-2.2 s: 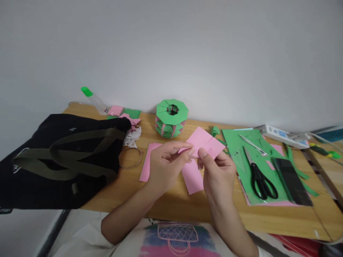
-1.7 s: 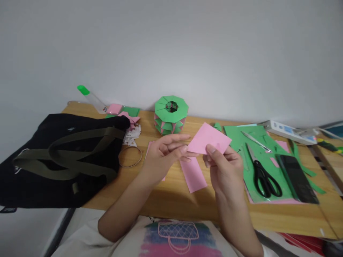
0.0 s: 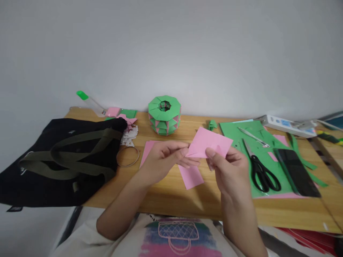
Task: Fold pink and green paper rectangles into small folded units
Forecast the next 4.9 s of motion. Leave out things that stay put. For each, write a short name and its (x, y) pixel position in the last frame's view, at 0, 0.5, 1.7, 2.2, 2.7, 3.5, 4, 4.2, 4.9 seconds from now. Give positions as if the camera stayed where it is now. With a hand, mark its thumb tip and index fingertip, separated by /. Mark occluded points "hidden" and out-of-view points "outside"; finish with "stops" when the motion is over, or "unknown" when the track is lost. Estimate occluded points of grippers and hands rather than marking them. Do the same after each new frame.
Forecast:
partly folded pink paper: (209, 145) (207, 139) (197, 136) (190, 145) (191, 154) (198, 144) stops
left hand: (194, 151)/(199, 150) (201, 150)/(200, 146) (192, 147)/(189, 143) (194, 150)/(189, 151) (195, 145)/(193, 144) (195, 141)/(193, 134) (194, 147)/(197, 135) (195, 148)/(199, 135) (194, 148)/(201, 138)
right hand: (206, 149)/(211, 156) (198, 151)/(200, 154) (211, 145)/(205, 154) (199, 147)/(200, 155) (198, 142)/(195, 131) (203, 159)/(199, 145) (204, 159)/(199, 154) (204, 154)/(200, 151) (205, 146)/(206, 148)

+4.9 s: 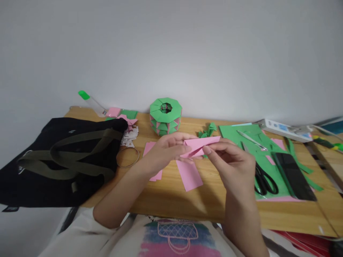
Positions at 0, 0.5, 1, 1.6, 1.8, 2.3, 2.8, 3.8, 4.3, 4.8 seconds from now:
partly folded pink paper: (199, 146) (204, 146) (206, 147) (209, 146) (209, 146) (208, 147) (207, 146) (211, 144) (213, 145) (216, 144)
left hand: (195, 150)/(201, 140) (196, 155)/(205, 149) (196, 163)/(210, 150) (203, 159)/(209, 150) (203, 160)/(209, 151) (206, 160)/(210, 151) (204, 156)/(205, 149) (206, 158)/(203, 153) (207, 161)/(206, 152) (205, 159)/(205, 147)
right hand: (206, 148)/(207, 150) (210, 147)/(212, 147) (213, 148)/(215, 148) (215, 148)/(219, 147) (215, 148)/(220, 147) (215, 147)/(222, 141) (211, 147)/(212, 153) (216, 145)/(219, 155) (218, 144)/(221, 155) (222, 144)/(225, 157)

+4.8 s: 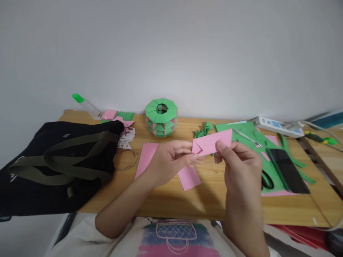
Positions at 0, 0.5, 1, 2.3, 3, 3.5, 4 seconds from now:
partly folded pink paper: (212, 143) (221, 143) (222, 142) (223, 144) (225, 140) (221, 141) (215, 139)
left hand: (201, 158)/(201, 146) (201, 159)/(208, 153) (199, 155)/(205, 150) (198, 155)/(203, 150) (198, 147)/(198, 142) (206, 153)/(201, 132) (200, 147)/(200, 136)
right hand: (217, 143)/(220, 155) (227, 143)/(226, 154) (227, 143)/(227, 153) (228, 145)/(228, 155) (230, 143)/(231, 155) (225, 142)/(226, 156) (199, 150)/(202, 149)

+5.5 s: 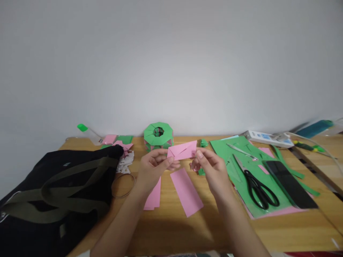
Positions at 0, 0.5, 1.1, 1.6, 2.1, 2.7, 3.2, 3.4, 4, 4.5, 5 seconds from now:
partly folded pink paper: (182, 151) (185, 134) (191, 133) (179, 151) (179, 168) (176, 170) (180, 168) (181, 168) (173, 174) (180, 165) (177, 164)
left hand: (177, 158)/(172, 154) (185, 143)/(180, 138) (182, 144)/(186, 140) (170, 151)/(175, 151) (174, 167)/(177, 168) (170, 162)/(168, 164) (174, 171)/(173, 166) (172, 170)/(174, 168) (161, 158)/(160, 161) (177, 173)/(172, 179) (171, 167)/(173, 165)
right hand: (196, 152)/(190, 157) (186, 142)/(187, 148) (201, 138)/(200, 143) (188, 148)/(190, 163) (181, 166)/(182, 167) (180, 170)/(181, 169) (182, 164)/(185, 164) (183, 163)/(186, 163) (176, 177)/(186, 186) (182, 165)/(182, 165) (182, 165)/(188, 158)

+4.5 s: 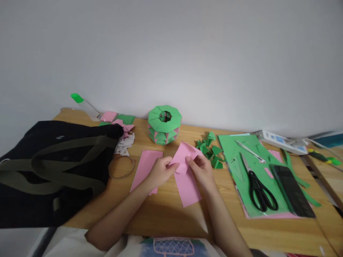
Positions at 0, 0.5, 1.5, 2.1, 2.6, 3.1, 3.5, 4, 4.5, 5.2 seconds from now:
partly folded pink paper: (184, 156) (181, 154) (186, 162) (190, 161) (189, 160) (187, 159) (185, 158) (185, 158) (184, 160) (181, 164)
left hand: (180, 164)/(173, 169) (174, 157)/(176, 155) (170, 164)/(183, 154) (181, 169)/(185, 156) (179, 159)/(182, 157) (178, 157)/(179, 155) (178, 156)/(177, 155) (179, 157)/(180, 154) (179, 158)/(182, 156) (180, 158)/(181, 159)
right hand: (187, 157)/(187, 156) (187, 157)/(194, 150) (184, 166)/(180, 162) (187, 164)/(184, 159) (184, 164)/(180, 160) (183, 163)/(178, 155) (185, 160)/(183, 158) (186, 160)/(183, 159) (185, 160)/(183, 160) (187, 159)/(186, 155)

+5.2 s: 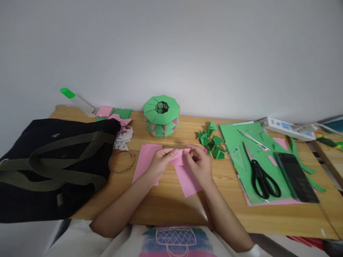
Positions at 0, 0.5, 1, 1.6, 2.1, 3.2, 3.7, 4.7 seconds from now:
partly folded pink paper: (181, 156) (182, 162) (183, 165) (184, 169) (184, 169) (178, 145) (178, 148) (179, 151)
left hand: (180, 151)/(181, 151) (182, 152)/(181, 154) (183, 156)/(182, 157) (182, 157)/(181, 159) (181, 155)/(179, 158) (186, 157)/(185, 153) (180, 152)/(177, 153) (183, 157)/(181, 154)
right hand: (187, 151)/(185, 147) (184, 154)/(183, 156) (183, 155)/(184, 157) (182, 158)/(182, 159) (181, 158)/(182, 159) (182, 152)/(184, 154) (180, 154)/(183, 161) (188, 152)/(186, 148)

